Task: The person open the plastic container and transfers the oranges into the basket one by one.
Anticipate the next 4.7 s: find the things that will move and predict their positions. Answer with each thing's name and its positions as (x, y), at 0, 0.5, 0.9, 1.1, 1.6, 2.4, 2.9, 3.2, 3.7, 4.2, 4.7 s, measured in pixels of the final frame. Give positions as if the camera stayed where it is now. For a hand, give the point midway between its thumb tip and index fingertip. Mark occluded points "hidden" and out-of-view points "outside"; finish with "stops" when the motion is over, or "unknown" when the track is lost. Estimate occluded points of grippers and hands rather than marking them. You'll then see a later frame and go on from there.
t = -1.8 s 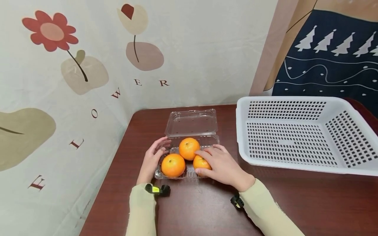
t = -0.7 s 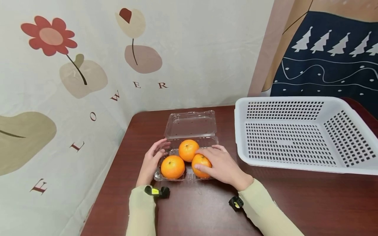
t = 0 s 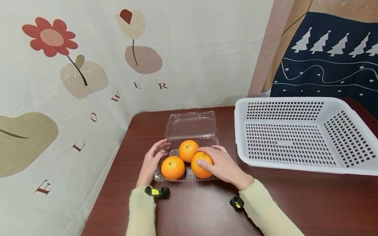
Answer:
orange: (202, 165) (202, 165) (202, 166) (203, 166) (204, 160) (201, 160) (200, 160) (201, 160) (204, 157) (213, 151) (219, 148)
right hand: (191, 157) (191, 161) (191, 165) (192, 167) (193, 160) (191, 156) (190, 156) (190, 156) (194, 153) (203, 146) (210, 142)

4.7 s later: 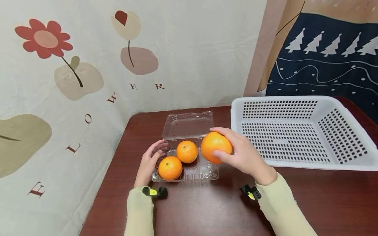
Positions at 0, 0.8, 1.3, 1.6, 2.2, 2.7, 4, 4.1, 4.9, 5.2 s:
orange: (216, 147) (230, 139) (235, 137) (239, 136) (249, 134) (255, 133) (278, 136) (280, 136) (292, 132) (295, 131)
right hand: (207, 142) (222, 133) (226, 131) (231, 128) (240, 126) (247, 125) (270, 128) (272, 128) (281, 131) (283, 131)

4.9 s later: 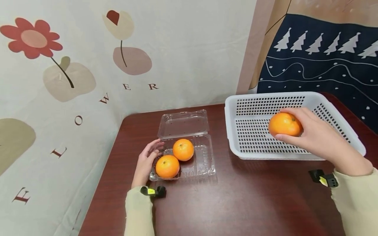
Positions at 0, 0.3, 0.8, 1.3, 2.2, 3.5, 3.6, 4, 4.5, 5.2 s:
orange: (285, 127) (287, 125) (293, 122) (294, 118) (293, 112) (289, 114) (289, 115) (285, 118) (284, 121) (282, 123)
right hand: (274, 125) (276, 125) (280, 122) (282, 119) (282, 112) (280, 110) (280, 111) (275, 114) (274, 118) (273, 119)

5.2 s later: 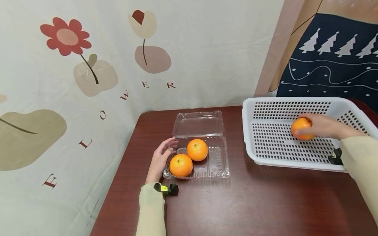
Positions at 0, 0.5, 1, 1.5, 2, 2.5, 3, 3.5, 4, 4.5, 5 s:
right hand: (293, 125) (291, 126) (290, 129) (289, 129) (291, 127) (292, 123) (287, 121) (273, 122) (257, 126) (240, 136) (222, 147)

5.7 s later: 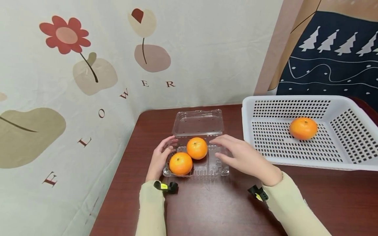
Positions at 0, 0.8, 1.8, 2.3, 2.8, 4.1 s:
right hand: (207, 149) (201, 149) (195, 151) (192, 153) stops

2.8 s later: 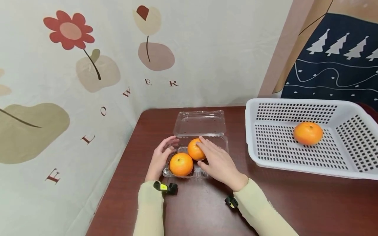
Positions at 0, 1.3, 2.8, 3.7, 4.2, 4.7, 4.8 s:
orange: (198, 149) (199, 150) (201, 153) stops

